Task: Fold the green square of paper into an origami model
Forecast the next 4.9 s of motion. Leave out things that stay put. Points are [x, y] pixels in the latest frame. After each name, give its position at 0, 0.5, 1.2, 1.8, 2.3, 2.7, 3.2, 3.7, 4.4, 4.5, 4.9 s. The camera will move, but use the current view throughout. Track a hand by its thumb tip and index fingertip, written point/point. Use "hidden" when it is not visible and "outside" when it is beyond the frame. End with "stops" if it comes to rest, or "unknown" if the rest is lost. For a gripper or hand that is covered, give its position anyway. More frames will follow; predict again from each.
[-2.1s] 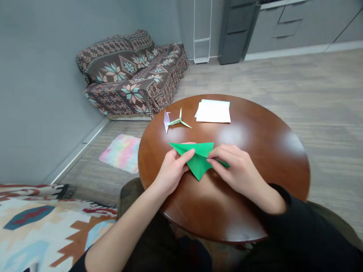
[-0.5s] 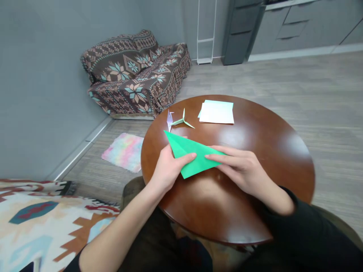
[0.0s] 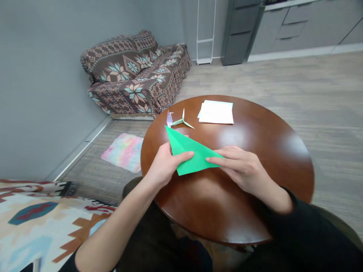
green origami paper: [192, 153] [192, 151] [216, 164] [215, 149] [219, 141] [217, 146] [217, 147] [217, 146] [215, 148] stops
left hand: [197, 153]/[189, 139] [195, 150]/[189, 137] [216, 178]/[213, 172] [208, 149]/[205, 153] [221, 144]/[216, 143] [220, 145]/[225, 142] [217, 144]/[221, 146] [218, 145]/[221, 147] [217, 147]/[217, 149] [217, 146]/[218, 147] [227, 146]/[216, 143]
right hand: [219, 163]/[205, 163] [220, 161]/[210, 160] [221, 160]/[225, 163] [239, 137]/[241, 141] [224, 134]/[222, 138] [224, 136]/[225, 143] [230, 131]/[230, 138] [225, 138]/[226, 142] [236, 127]/[236, 135] [234, 127]/[233, 133] [221, 139]/[222, 143]

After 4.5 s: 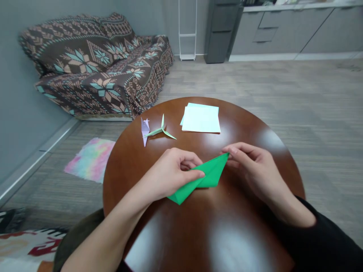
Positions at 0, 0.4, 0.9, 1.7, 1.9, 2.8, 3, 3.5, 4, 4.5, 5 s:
green origami paper: [203, 176] [204, 183] [213, 198] [215, 212] [214, 209] [216, 221] [224, 223] stops
left hand: [207, 176]/[207, 176] [220, 183]/[205, 173] [222, 176]/[210, 176] [207, 156]/[197, 161] [201, 147]/[195, 154] [222, 170]/[208, 176] [220, 168]/[208, 176] [208, 158]/[204, 164] [215, 170]/[209, 171] stops
right hand: [227, 150]/[224, 154] [211, 171]/[212, 172] [209, 176]/[206, 179] [202, 188]/[207, 192] [203, 189]/[207, 190] [203, 181]/[211, 183] [206, 179]/[213, 182] [204, 181]/[219, 185] [204, 182]/[217, 182] [204, 182]/[218, 184] [203, 182]/[215, 183]

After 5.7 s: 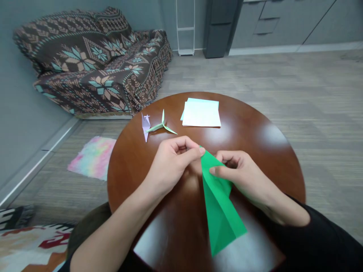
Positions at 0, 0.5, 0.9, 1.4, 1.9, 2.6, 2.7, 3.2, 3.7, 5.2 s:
green origami paper: [220, 202] [223, 202] [217, 196] [209, 192] [208, 196] [207, 194] [208, 196] [218, 184] [217, 181] [220, 213]
left hand: [208, 151]/[200, 157] [218, 161]/[207, 166] [213, 153]/[199, 159] [215, 152]/[200, 159] [206, 149]/[198, 154] [211, 151]/[201, 152] [209, 150]/[197, 147] [222, 166]/[212, 169] [217, 160]/[209, 163] [220, 161]/[207, 164]
right hand: [209, 173]/[221, 177] [211, 170]/[219, 173] [212, 172]/[220, 176] [204, 173]/[213, 175] [203, 177]/[216, 181] [204, 174]/[217, 178] [205, 174]/[216, 179] [213, 162]/[219, 169] [211, 163]/[212, 166] [209, 172]/[214, 174]

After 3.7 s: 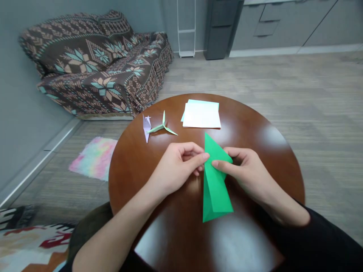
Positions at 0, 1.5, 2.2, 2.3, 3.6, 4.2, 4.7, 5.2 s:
green origami paper: [216, 181] [218, 212] [217, 199] [210, 191] [212, 155] [210, 150] [208, 156] [208, 156]
left hand: [216, 161]/[209, 163] [219, 162]/[207, 164] [210, 150]/[199, 156] [205, 145]/[195, 151] [206, 144]/[208, 141] [208, 149]/[205, 130] [215, 155]/[205, 143] [204, 142]/[204, 140]
right hand: [210, 163]/[212, 167] [208, 172]/[213, 174] [209, 174]/[219, 179] [208, 176]/[215, 181] [214, 167]/[217, 170] [218, 165]/[214, 166] [215, 162]/[217, 170] [216, 161]/[223, 163]

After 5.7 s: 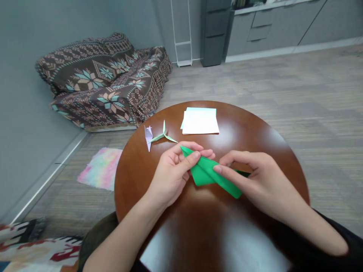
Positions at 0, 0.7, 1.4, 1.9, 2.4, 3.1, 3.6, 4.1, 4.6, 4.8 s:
green origami paper: [209, 171] [212, 173] [216, 176] [215, 178] [222, 185] [219, 188] [220, 192] stops
left hand: [203, 151]/[201, 150] [200, 150]/[197, 150] [200, 150]/[197, 153] [192, 144]/[198, 150] [210, 160]/[204, 166] [212, 162]/[206, 169] [217, 171]/[209, 172] [204, 155]/[196, 164] [209, 162]/[202, 165] [211, 162]/[203, 165]
right hand: [216, 167]/[219, 178] [221, 170]/[222, 183] [222, 172]/[221, 183] [223, 174]/[221, 184] [218, 175]/[220, 184] [218, 176]/[219, 187] [215, 178]/[219, 188] [209, 185]/[215, 192] [210, 181]/[215, 189] [210, 181]/[214, 186]

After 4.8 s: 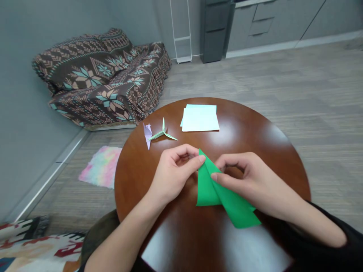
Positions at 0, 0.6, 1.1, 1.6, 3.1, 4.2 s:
green origami paper: [220, 191] [226, 197] [225, 198] [233, 205] [218, 178] [212, 179]
left hand: [211, 159]/[203, 162] [212, 162]/[207, 164] [199, 151]/[197, 158] [218, 171]/[209, 170] [217, 171]/[209, 163] [209, 158]/[202, 157]

